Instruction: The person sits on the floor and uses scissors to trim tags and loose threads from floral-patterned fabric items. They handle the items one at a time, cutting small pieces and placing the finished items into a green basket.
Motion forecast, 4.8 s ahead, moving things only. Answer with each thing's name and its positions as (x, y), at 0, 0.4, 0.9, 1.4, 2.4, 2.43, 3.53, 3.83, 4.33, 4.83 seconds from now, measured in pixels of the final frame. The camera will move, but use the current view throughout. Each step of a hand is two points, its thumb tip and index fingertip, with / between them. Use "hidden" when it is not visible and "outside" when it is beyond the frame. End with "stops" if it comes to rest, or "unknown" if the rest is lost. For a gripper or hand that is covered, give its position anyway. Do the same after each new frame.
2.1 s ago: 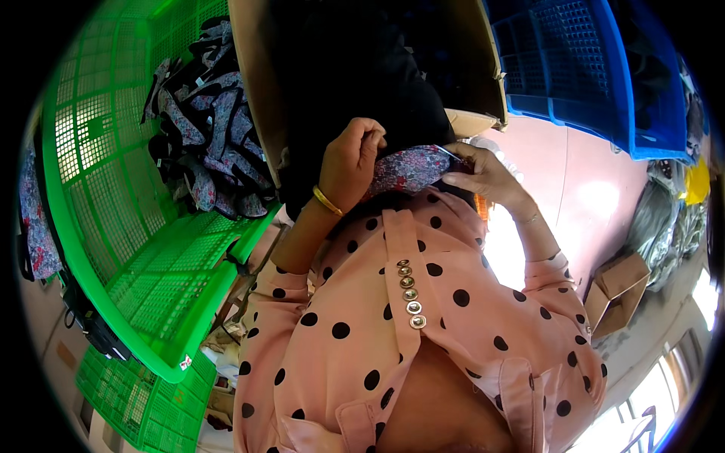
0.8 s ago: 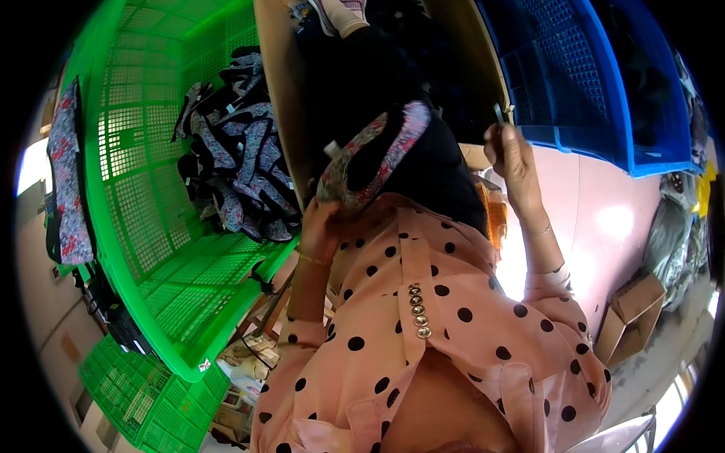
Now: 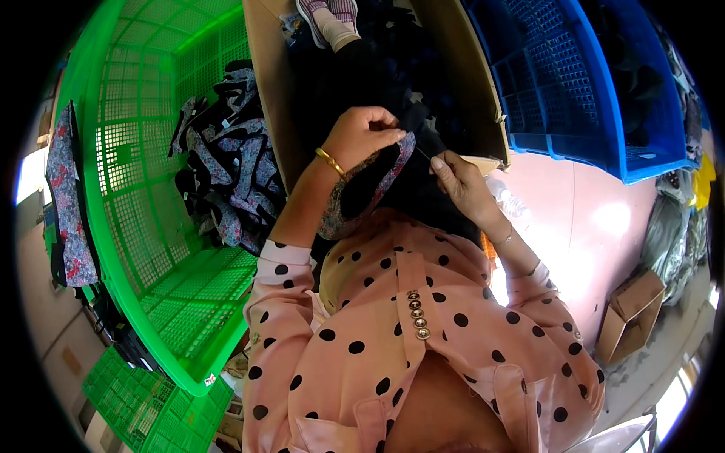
floral fabric shoe upper with black lining: (369, 185) (364, 186) (374, 178) (370, 171) (406, 197) (409, 197) (429, 191) (424, 200) (420, 207) (442, 212)
small thread snips: (428, 159) (416, 152) (408, 150) (427, 132) (434, 145) (436, 146) (491, 141) (465, 167) (456, 170) (471, 166)
left hand: (402, 135)/(397, 131) (407, 128)/(402, 126) (400, 129)/(391, 127) (351, 136)/(345, 130) (398, 185)/(400, 172) (400, 185)/(403, 172) (425, 190)/(436, 164) (424, 188)/(434, 162) (423, 196)/(431, 172) (425, 206)/(432, 189)
right hand: (433, 164)/(436, 172) (409, 154)/(422, 160) (402, 153)/(410, 157) (429, 134)/(425, 153) (423, 158)/(435, 150) (425, 157)/(438, 150) (487, 160)/(477, 133) (457, 193)/(484, 161) (452, 198)/(481, 170) (474, 187)/(483, 182)

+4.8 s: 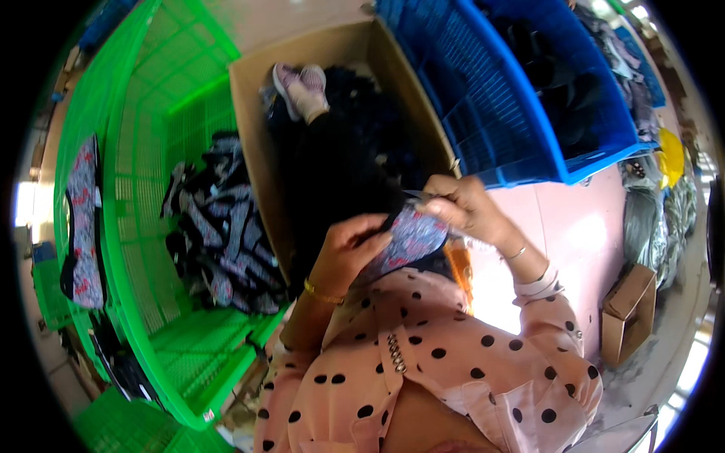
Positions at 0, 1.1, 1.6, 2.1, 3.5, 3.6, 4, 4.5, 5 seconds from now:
floral fabric shoe upper with black lining: (404, 240) (402, 254) (397, 261) (379, 268) (335, 228) stops
small thread snips: (420, 198) (412, 190) (381, 215) (376, 219) (332, 184) (332, 183) (332, 185) (336, 182) (338, 180)
left hand: (390, 238)/(395, 225) (382, 243)/(396, 236) (377, 247)/(394, 234) (356, 247)/(378, 229) (332, 197)/(331, 196) stops
right hand: (423, 212)/(434, 211) (414, 185)/(407, 200) (388, 214)/(378, 234) (375, 221)/(360, 244) (332, 181)/(329, 195) stops

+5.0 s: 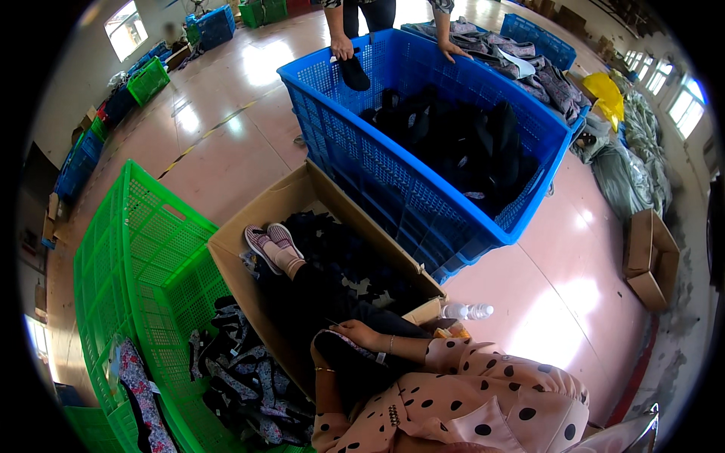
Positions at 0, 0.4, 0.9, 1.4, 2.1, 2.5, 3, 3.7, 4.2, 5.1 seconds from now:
small thread snips: (333, 323) (332, 323) (333, 323) (334, 322) (335, 324) (337, 325) (337, 324) (336, 324) (338, 320) (351, 319)
right hand: (330, 327)/(332, 336) (331, 325)/(333, 337) (331, 327)/(333, 338) (330, 327)/(332, 336) (331, 326)/(334, 335) (333, 326)/(337, 336) (327, 330)/(330, 338) (335, 326)/(336, 332) (337, 325)/(336, 330) (351, 325)/(356, 326)

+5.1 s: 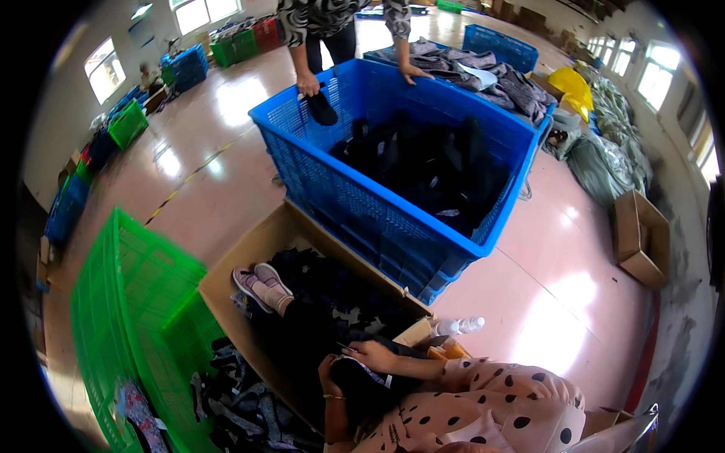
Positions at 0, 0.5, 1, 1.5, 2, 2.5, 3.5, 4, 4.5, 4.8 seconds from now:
floral fabric shoe upper with black lining: (360, 385) (345, 388) (356, 378) (356, 362) (360, 361) (362, 363) (365, 403) (348, 385) (341, 385) (339, 385)
small thread snips: (344, 347) (526, 143) (376, 296) (265, 419) (279, 420) (291, 423) (303, 365) (493, 141) (513, 147) (513, 147)
left hand: (335, 359)/(339, 362) (323, 362)/(327, 362) (326, 359)/(333, 354) (301, 379)/(300, 381) (301, 388)/(302, 390) (303, 392)/(304, 393) (337, 356)/(341, 352) (327, 358)/(326, 359) stops
right hand: (344, 352)/(350, 353) (537, 123)/(524, 128) (358, 277)/(361, 294) (272, 421)/(273, 429) (282, 416)/(289, 429) (294, 420)/(301, 432) (310, 360)/(311, 378) (502, 136)/(486, 144) (520, 141)/(506, 145) (520, 143)/(506, 147)

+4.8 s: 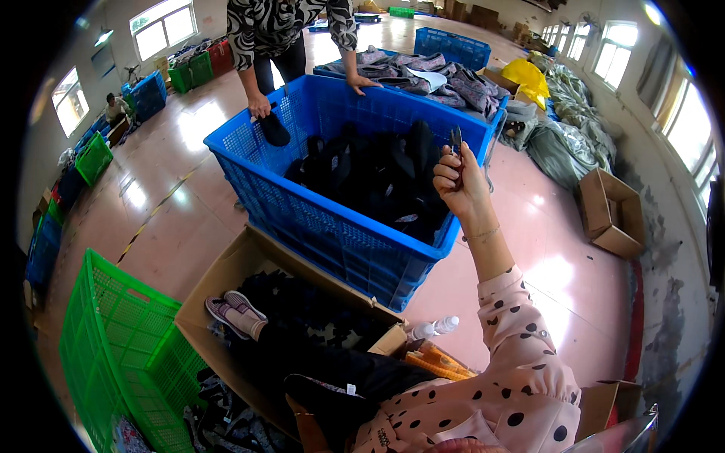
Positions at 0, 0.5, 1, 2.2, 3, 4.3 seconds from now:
floral fabric shoe upper with black lining: (324, 402) (326, 405) (331, 402) (331, 401) (353, 402) (336, 410)
small thread snips: (457, 147) (465, 132) (419, 171) (388, 204) (336, 376) (317, 388)
left hand: (308, 377)/(304, 373) (308, 375)/(303, 369) (307, 380)/(304, 371) (309, 384)/(307, 379) (333, 390)/(340, 393) (303, 391)/(317, 398)
right hand: (465, 143)/(449, 148) (472, 127)/(457, 131) (426, 165)/(413, 174) (388, 207)/(388, 223) (336, 383)/(346, 392) (312, 392)/(314, 398)

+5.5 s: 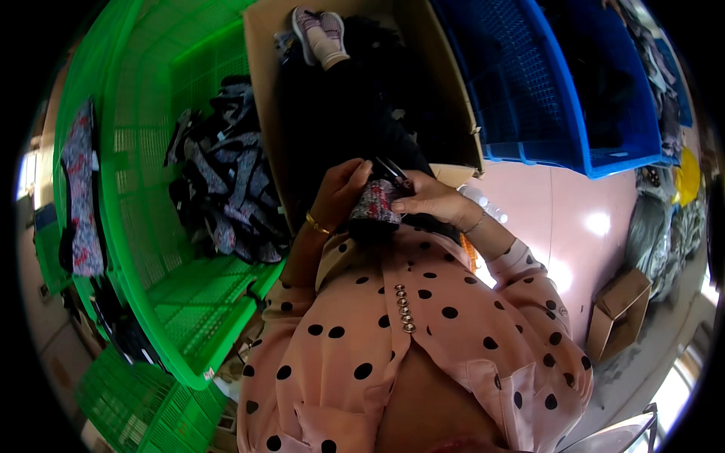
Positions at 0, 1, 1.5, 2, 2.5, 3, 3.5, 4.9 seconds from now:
floral fabric shoe upper with black lining: (375, 207) (405, 274) (395, 246) (391, 241) (379, 199) stops
small thread snips: (395, 174) (422, 236) (417, 226) (418, 235) (398, 175) (415, 175) (422, 175) (403, 165)
left hand: (369, 165)/(372, 180) (405, 316)/(417, 278) (395, 273)/(399, 244) (372, 218)/(369, 212) (358, 184)/(355, 169) (356, 172)/(354, 171) (347, 172)/(351, 160) (387, 158)/(384, 155)
right hand: (393, 206)/(373, 190) (421, 292)/(413, 259) (409, 272)/(394, 249) (411, 250)/(419, 230) (410, 178)/(407, 159) (412, 183)/(412, 165) (412, 177)/(417, 168) (400, 176)/(421, 171)

